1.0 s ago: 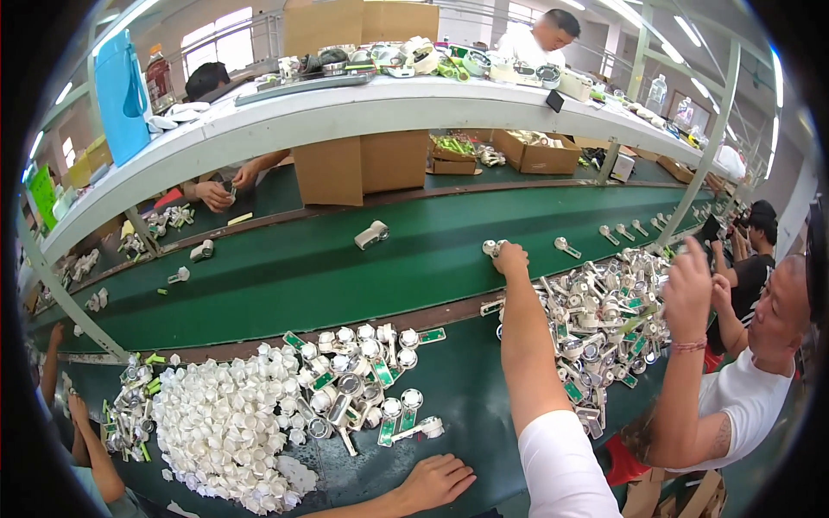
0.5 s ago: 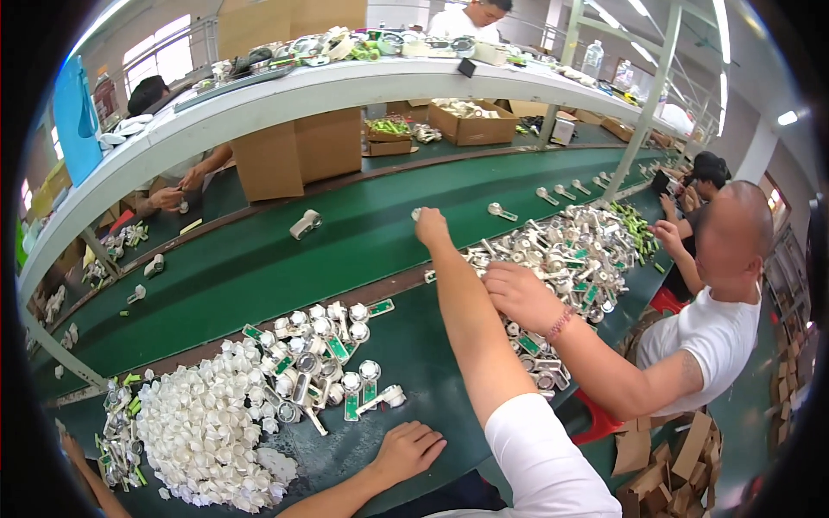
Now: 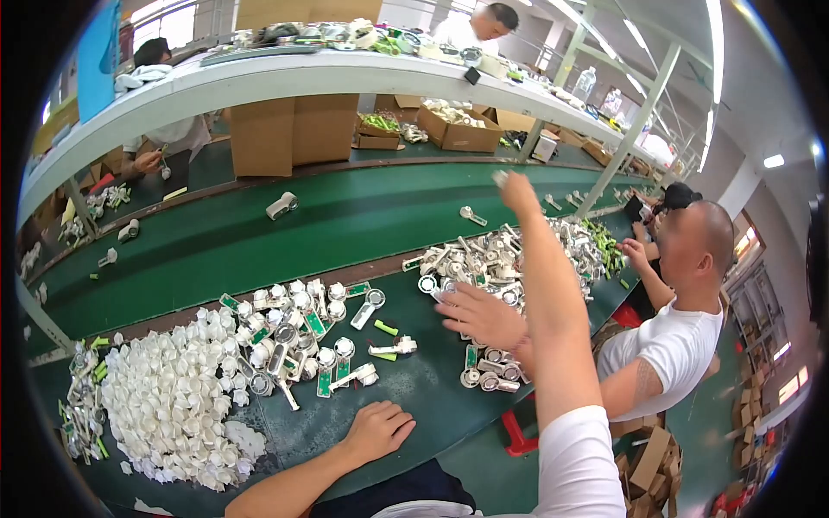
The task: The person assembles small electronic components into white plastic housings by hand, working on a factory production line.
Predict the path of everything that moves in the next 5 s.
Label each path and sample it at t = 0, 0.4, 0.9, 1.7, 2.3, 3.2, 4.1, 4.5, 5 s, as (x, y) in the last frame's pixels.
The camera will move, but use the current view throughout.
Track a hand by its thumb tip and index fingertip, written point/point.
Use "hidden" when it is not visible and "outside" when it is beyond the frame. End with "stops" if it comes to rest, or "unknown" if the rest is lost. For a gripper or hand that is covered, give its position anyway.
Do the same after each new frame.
white fan housing with green circuit board and wired battery: (394, 347) (394, 347) (380, 354) (211, 360) (195, 379) (240, 378) (323, 381) (323, 385) (337, 391)
left hand: (422, 425)/(418, 421) (420, 419)/(417, 415) (409, 358)/(417, 332) (191, 350)/(216, 329) (207, 376)/(200, 344) (216, 360)/(247, 370) (306, 380)/(317, 378) (325, 387)/(320, 378) (347, 406)/(327, 379)
right hand: (521, 188)/(521, 183) (557, 252)/(570, 250) (467, 238)/(472, 227) (332, 413)/(335, 404) (263, 427)/(257, 418) (314, 439)/(313, 421) (332, 397)/(330, 376) (335, 398)/(333, 375) (346, 405)/(336, 364)

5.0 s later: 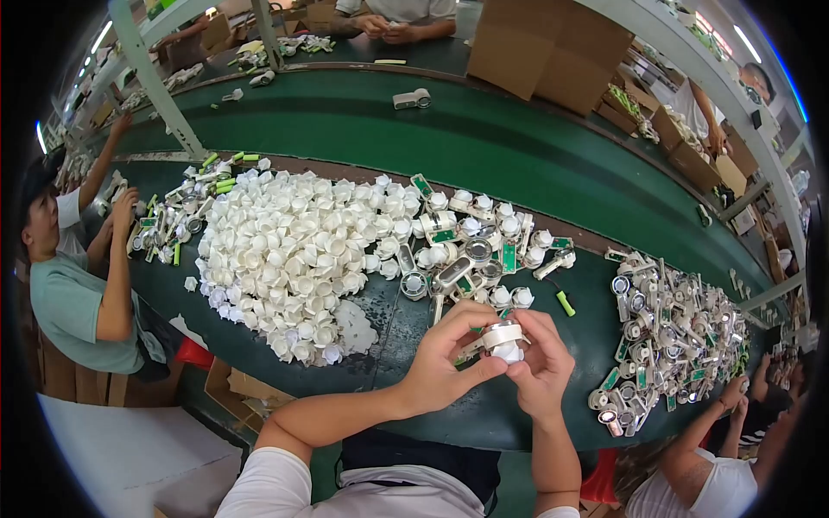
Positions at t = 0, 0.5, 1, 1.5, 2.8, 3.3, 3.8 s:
white fan housing with green circuit board and wired battery: (492, 339) (493, 342) (496, 347) (544, 280) (502, 112) stops
white plastic fan blade: (508, 351) (510, 350) (510, 354) (568, 272) hidden hidden hidden
white fan housing with silver face and wired battery: (556, 263) (556, 263) (556, 263) hidden (558, 329) (515, 390) (478, 390)
left hand: (503, 366)/(502, 325) (505, 365)/(502, 330) (507, 368)/(500, 331) (494, 335)/(491, 294) (515, 353)/(518, 298) (536, 394)/(539, 393) (504, 377)/(509, 377)
right hand: (502, 363)/(518, 314) (507, 364)/(519, 314) (511, 367)/(514, 318) (584, 266)/(563, 253) (562, 334)/(590, 302) (410, 335)/(405, 300) (368, 292)/(366, 280)

